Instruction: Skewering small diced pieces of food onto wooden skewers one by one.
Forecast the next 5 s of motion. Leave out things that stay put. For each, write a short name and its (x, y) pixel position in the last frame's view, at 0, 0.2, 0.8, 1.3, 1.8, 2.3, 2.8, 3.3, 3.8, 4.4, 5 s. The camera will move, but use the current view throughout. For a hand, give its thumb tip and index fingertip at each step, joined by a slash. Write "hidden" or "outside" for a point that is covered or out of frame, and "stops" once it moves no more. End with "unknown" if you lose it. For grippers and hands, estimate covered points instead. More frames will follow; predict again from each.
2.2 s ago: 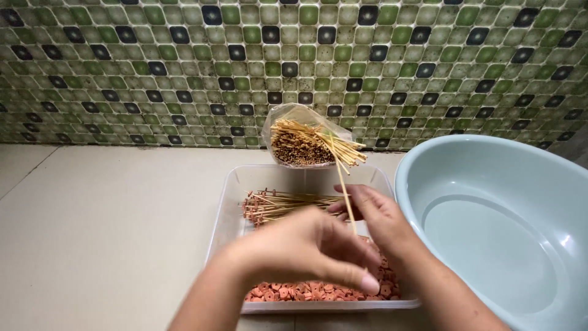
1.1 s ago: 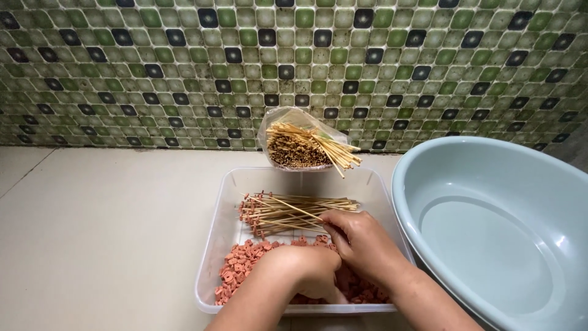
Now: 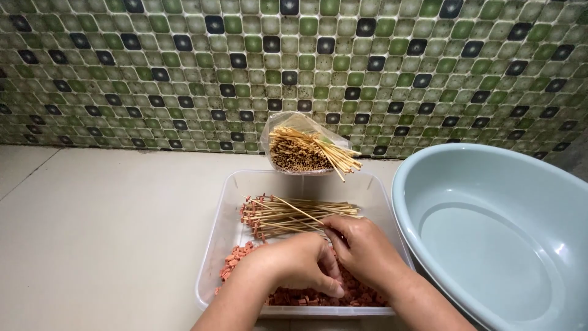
small pink food slice: (341, 291) (338, 290) (301, 234) (277, 198) (277, 198) (277, 202) (281, 206) (283, 209) (266, 208) hidden hidden
left hand: (333, 296)/(328, 291) (328, 296)/(331, 289) (290, 204)/(291, 207) (275, 201)/(273, 202) (273, 199)/(273, 202) (271, 205)/(271, 205) (278, 209)/(279, 206) (287, 215)/(281, 207) (279, 215)/(274, 209) (273, 213)/(270, 206) (273, 216)/(267, 207)
right hand: (333, 236)/(324, 225) (332, 238)/(323, 225) (332, 237)/(308, 211) (334, 240)/(309, 218) (335, 242)/(310, 218) (337, 244)/(311, 221) (337, 244)/(311, 220) (332, 250)/(309, 219) (344, 227)/(336, 224) (349, 237)/(331, 236) (346, 249)/(331, 230)

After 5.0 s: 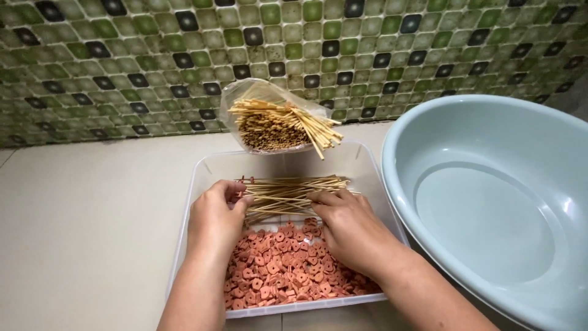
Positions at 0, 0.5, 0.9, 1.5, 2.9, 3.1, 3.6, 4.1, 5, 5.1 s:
wooden skewer: hidden hidden hidden (299, 131) (281, 193) (282, 194) (288, 183) (285, 195) (290, 197) (290, 197)
small pink food slice: hidden hidden hidden hidden hidden hidden (309, 237) (238, 176) (244, 180) (244, 179)
left hand: (247, 201)/(240, 192) (253, 207)/(260, 208) (246, 175)/(245, 171) (304, 159)/(317, 129) (309, 294)/(319, 285) (310, 291)/(317, 270) (298, 240)/(308, 231) (231, 178)/(226, 165) (240, 189)/(240, 180) (240, 188)/(241, 180)
right hand: (330, 227)/(314, 208) (329, 228)/(312, 216) (327, 223)/(306, 197) (324, 226)/(298, 200) (308, 215)/(297, 206) (309, 214)/(296, 205) (317, 208)/(290, 179) (320, 215)/(286, 194) stops

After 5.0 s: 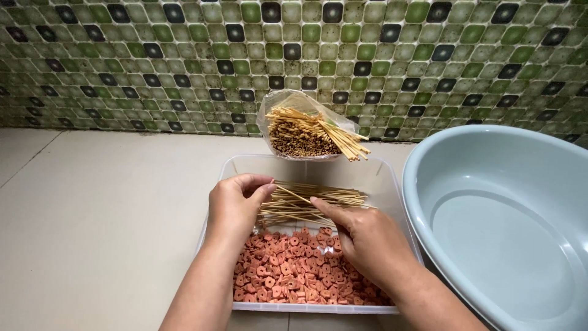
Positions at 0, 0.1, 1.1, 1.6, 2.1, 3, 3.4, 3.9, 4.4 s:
wooden skewer: (315, 204) (315, 205) (314, 205) (319, 219) hidden hidden hidden hidden hidden
left hand: (269, 190)/(270, 182) (270, 190)/(271, 182) (277, 195)/(265, 181) (299, 215)/(303, 210) (276, 202)/(293, 197) (330, 157)/(333, 141) (335, 163)/(340, 155) (351, 153)/(361, 134) (353, 191)/(357, 190)
right hand: (346, 227)/(314, 202) (345, 226)/(315, 202) (343, 223)/(325, 199) (337, 227)/(334, 230) (342, 230)/(326, 203) (344, 233)/(326, 209) (339, 233)/(326, 211) (340, 227)/(324, 208) (341, 214)/(334, 216)

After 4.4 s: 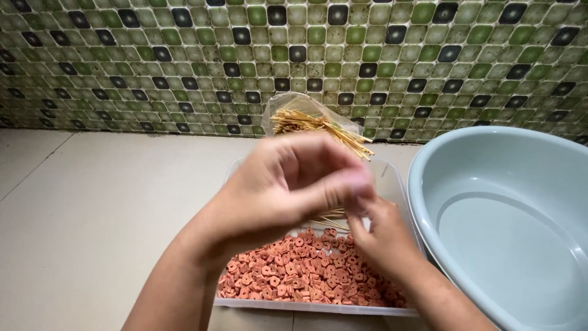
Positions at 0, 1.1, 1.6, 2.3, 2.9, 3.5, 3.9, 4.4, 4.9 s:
wooden skewer: hidden (312, 204) (320, 201) (318, 195) (319, 201) (321, 204) (324, 204) (324, 205) (322, 189)
small pink food slice: hidden hidden hidden (285, 173) (282, 177) (285, 180) (289, 183) (290, 185) hidden
left hand: (360, 188)/(364, 187) (343, 305)/(352, 295) (341, 292)/(350, 281) (287, 179)/(285, 167) (279, 175)/(276, 166) (281, 183)/(279, 170) (285, 188)/(287, 177) (298, 193)/(292, 176) (294, 184)/(297, 188)
right hand: (348, 212)/(341, 215) (341, 224)/(324, 201) (344, 220)/(331, 199) (341, 225)/(317, 193) (344, 228)/(317, 201) (345, 231)/(317, 203) (348, 229)/(321, 202) (346, 229)/(320, 203) (344, 220)/(332, 195)

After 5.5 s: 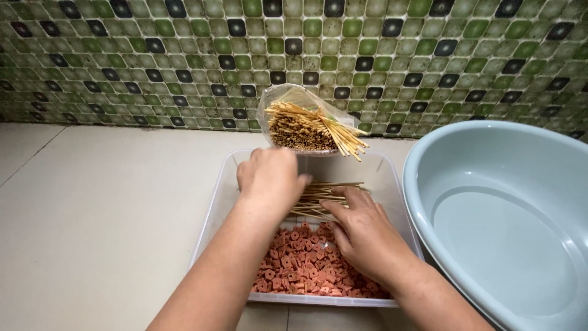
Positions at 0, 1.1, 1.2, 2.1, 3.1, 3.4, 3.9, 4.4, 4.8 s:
wooden skewer: hidden hidden (330, 142) (345, 190) (315, 193) (319, 191) (318, 190) (311, 190) (314, 198)
small pink food slice: hidden hidden hidden hidden hidden hidden hidden (316, 204) (280, 181)
left hand: (303, 181)/(284, 179) (338, 152)/(336, 149) (328, 152)/(331, 152) (351, 257)/(345, 237) (358, 304)/(358, 289) (354, 303)/(351, 278) (340, 291)/(345, 264) (312, 206)/(318, 197) (278, 183)/(274, 171)
right hand: (337, 226)/(324, 205) (334, 236)/(319, 214) (334, 236)/(320, 213) (340, 208)/(334, 192) (343, 214)/(328, 197) (342, 213)/(329, 198) (344, 211)/(333, 196) (335, 212)/(324, 184) (341, 222)/(314, 197)

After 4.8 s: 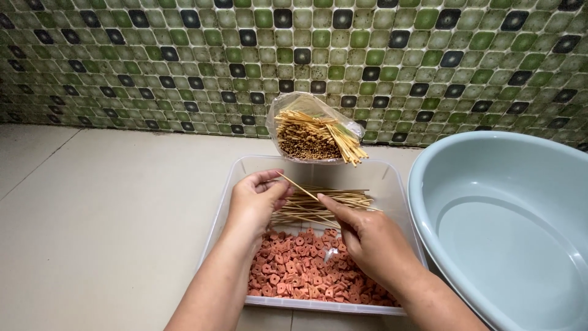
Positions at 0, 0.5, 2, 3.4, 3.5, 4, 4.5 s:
left hand: (284, 186)/(281, 175) (274, 179)/(266, 169) (275, 189)/(278, 184) (318, 163)/(311, 144) (332, 163)/(324, 132) (321, 148)/(320, 139) (333, 128)/(337, 120)
right hand: (346, 226)/(319, 200) (345, 228)/(318, 204) (346, 230)/(323, 208) (351, 237)/(339, 207) (352, 238)/(339, 209) (350, 236)/(339, 209) (349, 227)/(337, 202)

